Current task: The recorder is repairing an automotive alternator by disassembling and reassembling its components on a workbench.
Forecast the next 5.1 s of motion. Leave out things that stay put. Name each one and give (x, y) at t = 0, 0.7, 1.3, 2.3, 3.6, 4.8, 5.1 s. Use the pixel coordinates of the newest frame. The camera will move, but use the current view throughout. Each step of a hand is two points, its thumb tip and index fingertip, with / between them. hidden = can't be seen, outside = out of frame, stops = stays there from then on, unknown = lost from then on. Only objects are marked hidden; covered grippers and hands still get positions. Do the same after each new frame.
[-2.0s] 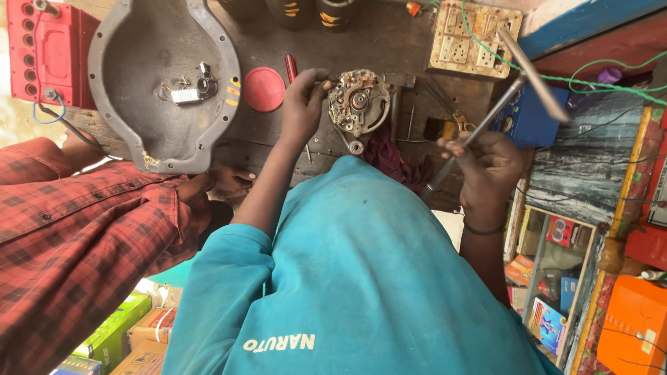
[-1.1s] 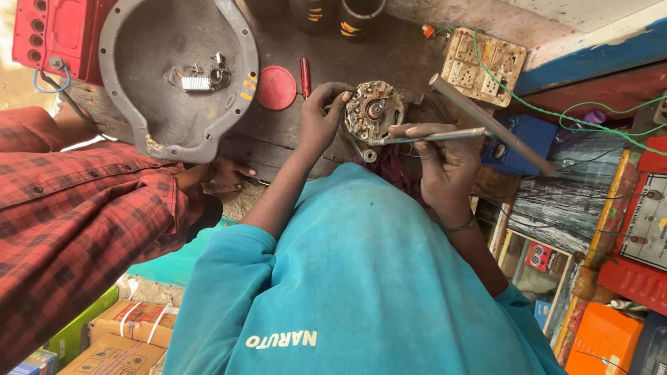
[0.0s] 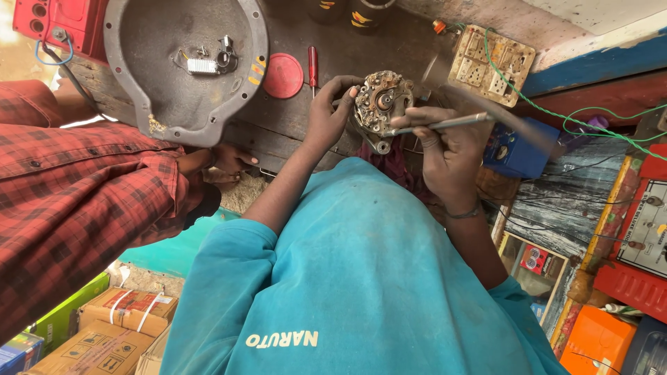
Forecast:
metal T-handle socket wrench: (461, 122) (467, 127) (456, 129) (486, 112) (469, 104) (444, 98) (400, 91)
left hand: (355, 90)/(360, 81) (357, 91)/(361, 83) (356, 93)/(360, 88) (352, 115)/(353, 109) (351, 111)/(349, 103) (350, 123)/(351, 115) (351, 132)/(356, 111)
right hand: (415, 121)/(412, 111) (416, 122)/(416, 97) (411, 129)/(408, 123) (435, 111)/(433, 95) (431, 117)/(437, 109) (404, 111)/(396, 101) (384, 104)/(381, 97)

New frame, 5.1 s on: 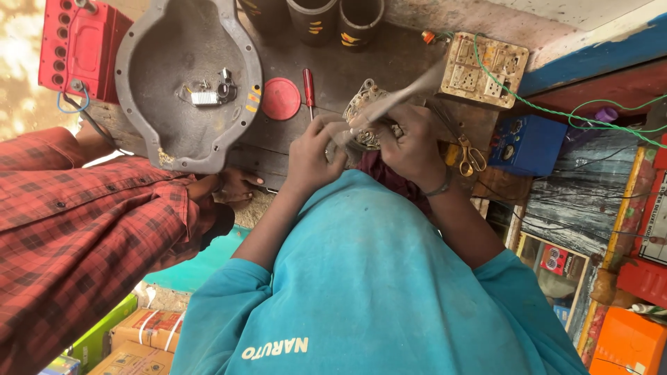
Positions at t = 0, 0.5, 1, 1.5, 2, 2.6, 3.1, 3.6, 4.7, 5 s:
metal T-handle socket wrench: (384, 105) (371, 108) (374, 103) (378, 101) (372, 101) (376, 106) (382, 106) (375, 97) (388, 97) (352, 100)
automotive alternator: (370, 117) (369, 120) (369, 120) (369, 120) (369, 120) (369, 120) (369, 120) (367, 129) stops
left hand: (343, 147)/(346, 127) (356, 134)/(354, 117) (363, 138)/(362, 118) (349, 133)/(350, 124) (358, 129)/(359, 111) (351, 134)/(366, 111) (360, 130)/(361, 109) (373, 154)/(343, 87) (378, 159)/(354, 98) (375, 156)/(352, 99)
right hand: (367, 119)/(364, 113) (353, 128)/(356, 123) (356, 126)/(345, 114) (358, 130)/(371, 116) (354, 123)/(357, 108) (368, 118)/(365, 112) (356, 120)/(361, 113) (349, 118)/(359, 112) (373, 96)/(362, 67) (394, 112)/(356, 66)

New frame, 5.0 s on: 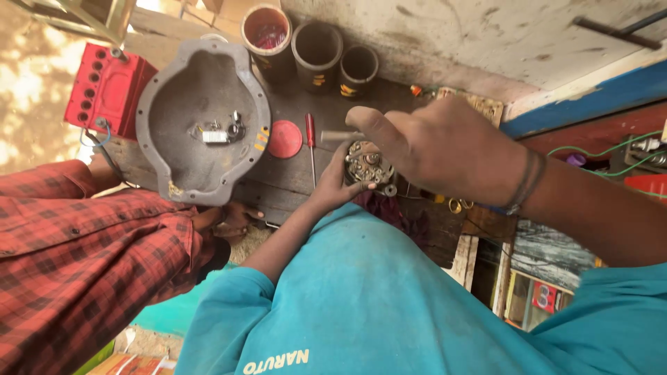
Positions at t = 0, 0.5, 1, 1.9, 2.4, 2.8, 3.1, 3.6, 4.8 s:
metal T-handle socket wrench: (356, 136) (344, 117) (369, 116) (389, 147) (371, 147) (377, 116) (442, 153) (442, 187) (442, 170)
left hand: (374, 187)/(352, 135) (376, 190)/(351, 139) (372, 183)/(355, 138) (385, 175)/(366, 139) (388, 169)/(366, 135) (384, 185)/(363, 144) (382, 188)/(383, 146) (393, 191)/(403, 179) (395, 189)/(399, 175)
right hand: (394, 147)/(361, 108) (426, 137)/(426, 129) (386, 140)/(404, 128) (400, 129)/(395, 118) (383, 128)/(395, 114) (381, 128)/(404, 116) (471, 165)/(481, 155) (451, 171)/(451, 174) (421, 172)/(419, 169)

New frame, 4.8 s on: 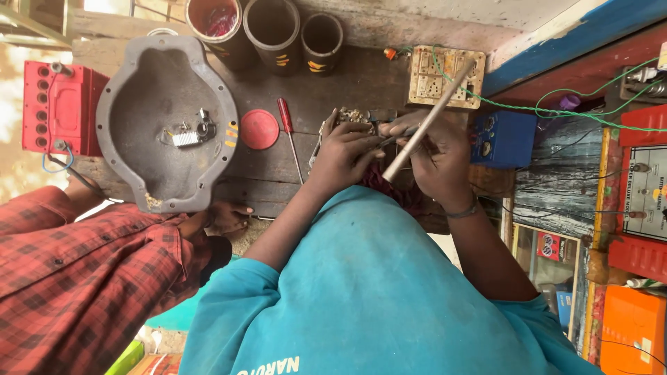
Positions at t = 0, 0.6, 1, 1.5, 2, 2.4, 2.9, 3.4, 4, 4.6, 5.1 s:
metal T-handle socket wrench: (422, 127) (418, 124) (408, 127) (418, 131) (420, 138) (413, 133) (423, 143) (417, 138) (411, 132) (421, 144) (383, 152)
left hand: (378, 155)/(380, 140) (381, 149)/(389, 138) (385, 151)/(395, 135) (384, 155)/(392, 147) (382, 157)/(391, 147) (381, 159)/(395, 136) (385, 160)/(402, 142) (379, 161)/(395, 138) (390, 160)/(382, 144) (378, 165)/(383, 157) (376, 171)/(352, 121)
right hand: (399, 132)/(395, 129) (397, 134)/(393, 128) (399, 142)/(397, 121) (398, 145)/(393, 124) (398, 143)/(394, 139) (395, 147)/(392, 142) (396, 153)/(388, 141) (391, 147)/(388, 143) (399, 139)/(396, 140) (428, 161)/(399, 99) (377, 168)/(371, 144)

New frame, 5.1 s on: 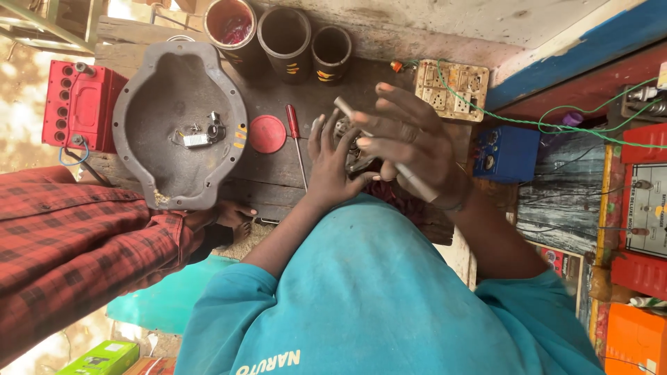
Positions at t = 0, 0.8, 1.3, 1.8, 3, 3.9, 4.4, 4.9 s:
metal T-handle socket wrench: (380, 149) (301, 148) (319, 140) (349, 184) (298, 138) (415, 106) (416, 94) (398, 83)
automotive alternator: (350, 144) (349, 153) (335, 140) hidden hidden (370, 155) (366, 154) (362, 155)
left hand: (378, 175)/(355, 125) (370, 176)/(363, 149) (355, 171)/(327, 116) (354, 178)/(342, 153) (355, 183)/(341, 154) (377, 131)/(377, 118) (377, 135)/(375, 124) (374, 138)/(374, 128)
right hand: (375, 164)/(369, 141) (344, 157)/(326, 130) (379, 136)/(364, 132) (344, 149)/(326, 135) (311, 144)/(328, 135) (438, 84)/(440, 82) (422, 85)/(402, 91) (410, 110)/(396, 106)

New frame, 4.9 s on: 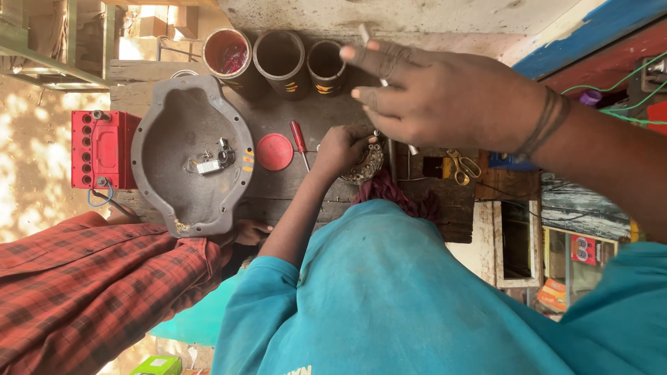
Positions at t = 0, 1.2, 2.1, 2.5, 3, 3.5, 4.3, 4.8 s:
metal T-handle socket wrench: (386, 89) (398, 133) (397, 120) (420, 161) (405, 192) (400, 186) (431, 191) (458, 195)
left hand: (374, 140)/(373, 131) (359, 201)/(364, 144) (366, 190)/(365, 145) (363, 199)/(362, 147) (373, 196)/(353, 147) (375, 196)/(354, 147) (375, 203)/(363, 159) (365, 192)/(370, 164)
right hand: (401, 114)/(387, 111) (420, 107)/(414, 97) (387, 99)/(402, 78) (422, 162)/(440, 150) (413, 186)/(414, 179) (418, 182)/(411, 177) (446, 202)/(445, 192) (473, 214)/(479, 196)

